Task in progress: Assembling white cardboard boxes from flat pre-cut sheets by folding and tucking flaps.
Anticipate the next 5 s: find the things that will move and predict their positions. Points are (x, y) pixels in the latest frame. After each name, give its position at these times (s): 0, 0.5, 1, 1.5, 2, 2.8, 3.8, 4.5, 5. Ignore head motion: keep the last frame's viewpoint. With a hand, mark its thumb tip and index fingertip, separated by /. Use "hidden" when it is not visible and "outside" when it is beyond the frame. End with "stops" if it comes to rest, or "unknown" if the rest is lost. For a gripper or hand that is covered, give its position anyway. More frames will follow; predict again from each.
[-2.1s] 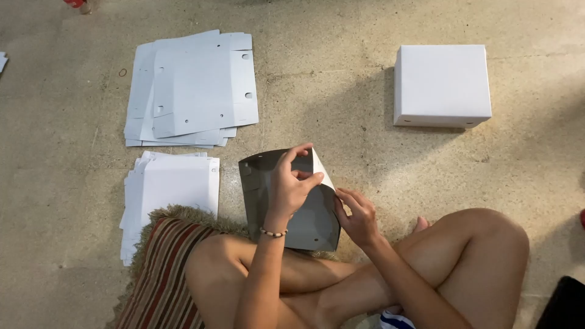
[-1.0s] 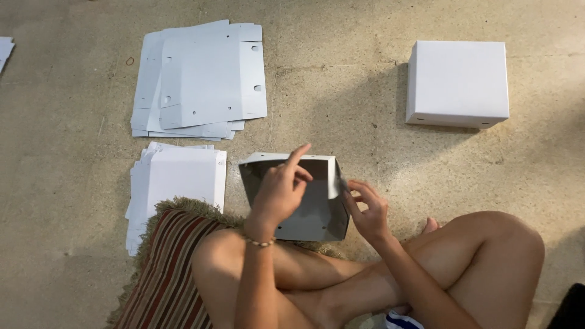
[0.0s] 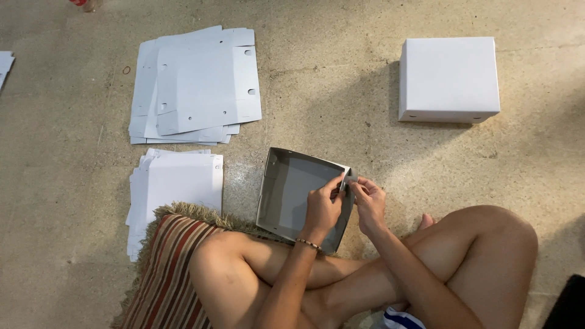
cardboard box base with grey inside: (305, 198) (306, 198) (306, 199) (307, 199) (306, 200) (300, 199) (328, 181) (348, 198) (348, 198)
left hand: (341, 193)/(343, 175) (346, 193)/(346, 173) (346, 193)/(344, 173) (343, 192)/(342, 173) (348, 191)/(343, 176) (346, 184)/(338, 170) (269, 197)/(253, 172) (195, 174)/(187, 163) (187, 177)/(180, 165)
right hand: (350, 182)/(349, 180) (351, 182)/(349, 179) (351, 182)/(349, 180) (353, 182)/(349, 178) (351, 182)/(348, 180) (346, 188)/(341, 173) (364, 194)/(365, 179) (221, 183)/(225, 174) (203, 175)/(222, 165)

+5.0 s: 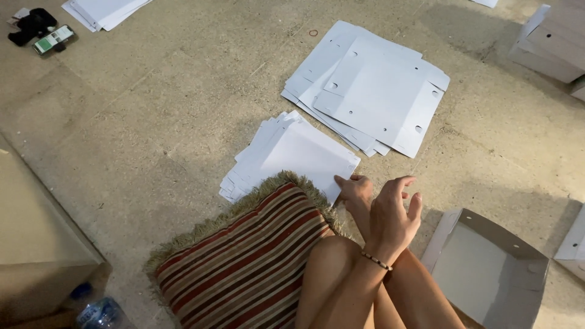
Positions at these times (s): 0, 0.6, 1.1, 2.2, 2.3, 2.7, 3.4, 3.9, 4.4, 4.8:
white cardboard box lid: (309, 164) (346, 146) (527, 242) (548, 268) (559, 267) (503, 261) (494, 253) (496, 255) (506, 296) (495, 314)
left hand: (417, 196)/(412, 179) (406, 187)/(399, 175) (462, 240)/(462, 234) outside/(533, 328) (539, 328)/(538, 323) outside outside outside/(538, 320) outside outside
right hand: (337, 173)/(353, 175) (386, 142)/(396, 140) (490, 317)/(504, 302) (517, 326)/(513, 311) (524, 328)/(519, 310) outside/(537, 317) outside outside outside/(571, 320) outside

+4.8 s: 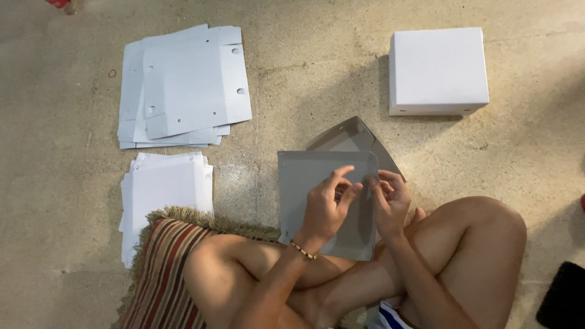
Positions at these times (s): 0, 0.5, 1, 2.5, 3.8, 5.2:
white cardboard box lid: (327, 203) (321, 204) (325, 207) (323, 207) (318, 182) (302, 181)
left hand: (359, 184)/(353, 169) (365, 167)/(361, 166) (362, 183)/(363, 182) (366, 187)/(371, 175) (288, 226)/(298, 214) (353, 211)/(344, 199)
right hand: (371, 182)/(376, 176) (366, 182)/(367, 175) (374, 175)/(371, 176) (370, 185)/(365, 175) (362, 206)/(364, 198) (350, 202)/(348, 205)

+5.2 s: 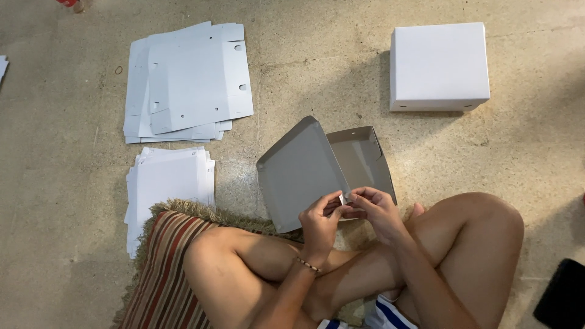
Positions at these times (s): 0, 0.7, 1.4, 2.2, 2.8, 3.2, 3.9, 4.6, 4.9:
white cardboard box lid: (302, 174) (299, 174) (300, 173) (301, 175) (315, 190) (314, 192) (319, 198) (321, 198) (328, 206)
left hand: (352, 204)/(344, 192) (351, 204)/(342, 191) (353, 206)/(345, 194) (347, 204)/(342, 193) (368, 232)/(359, 219) (359, 213)/(359, 212) (357, 160)/(333, 155) (342, 164)/(337, 155) (359, 177)/(359, 168)
right hand: (350, 195)/(348, 198) (346, 196)/(343, 199) (346, 200)/(344, 201) (355, 198)/(344, 201) (353, 188)/(359, 191) (358, 190)/(361, 198) (354, 190)/(358, 201) (356, 191)/(358, 187) (373, 172)/(372, 170)

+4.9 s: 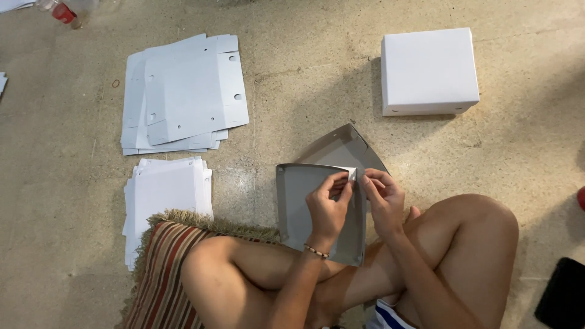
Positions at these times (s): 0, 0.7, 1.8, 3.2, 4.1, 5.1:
cardboard box base with grey inside: (343, 157) (343, 157) (343, 157) (301, 180) (341, 214) (341, 215)
white cardboard box lid: (321, 212) (317, 212) (335, 207) (369, 164) (341, 166) (340, 170)
left hand: (350, 183)/(350, 174) (357, 186)/(356, 180) (260, 203)/(252, 201) (302, 199)/(292, 178) (303, 196)/(293, 190) (302, 197)/(291, 192)
right hand: (364, 178)/(363, 176) (358, 182)/(357, 178) (386, 198)/(379, 178) (410, 168)/(407, 167) (376, 163)/(390, 153) (378, 183)/(390, 181)

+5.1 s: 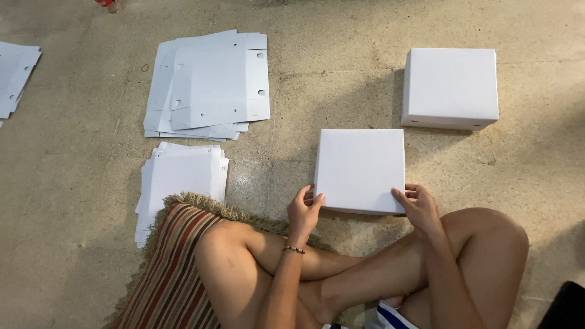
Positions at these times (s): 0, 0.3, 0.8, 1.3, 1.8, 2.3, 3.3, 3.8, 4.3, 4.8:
cardboard box base with grey inside: (360, 213) (361, 214) (355, 210) (357, 207) (347, 242) (347, 244) (349, 244) (406, 184) (468, 119) (420, 128)
white cardboard box lid: (360, 171) (361, 171) (358, 168) (358, 165) (342, 197) (342, 200) (342, 200) (321, 166) (466, 73) (414, 89)
left hand: (322, 193)/(310, 188) (322, 194)/(312, 187) (321, 188)/(309, 184) (320, 192)/(311, 179) (307, 192)/(288, 195) (300, 168)/(301, 164) (305, 166)/(301, 165) (269, 159)/(267, 162) (283, 184)/(276, 171) (271, 193)/(264, 187)
right hand: (396, 188)/(406, 188) (396, 190)/(406, 187) (394, 188)/(401, 184) (393, 188)/(402, 180) (371, 191)/(387, 179) (365, 160)/(367, 154) (375, 156)/(372, 166) (362, 183)/(372, 161) (505, 100)/(509, 116) (445, 132)/(449, 137)

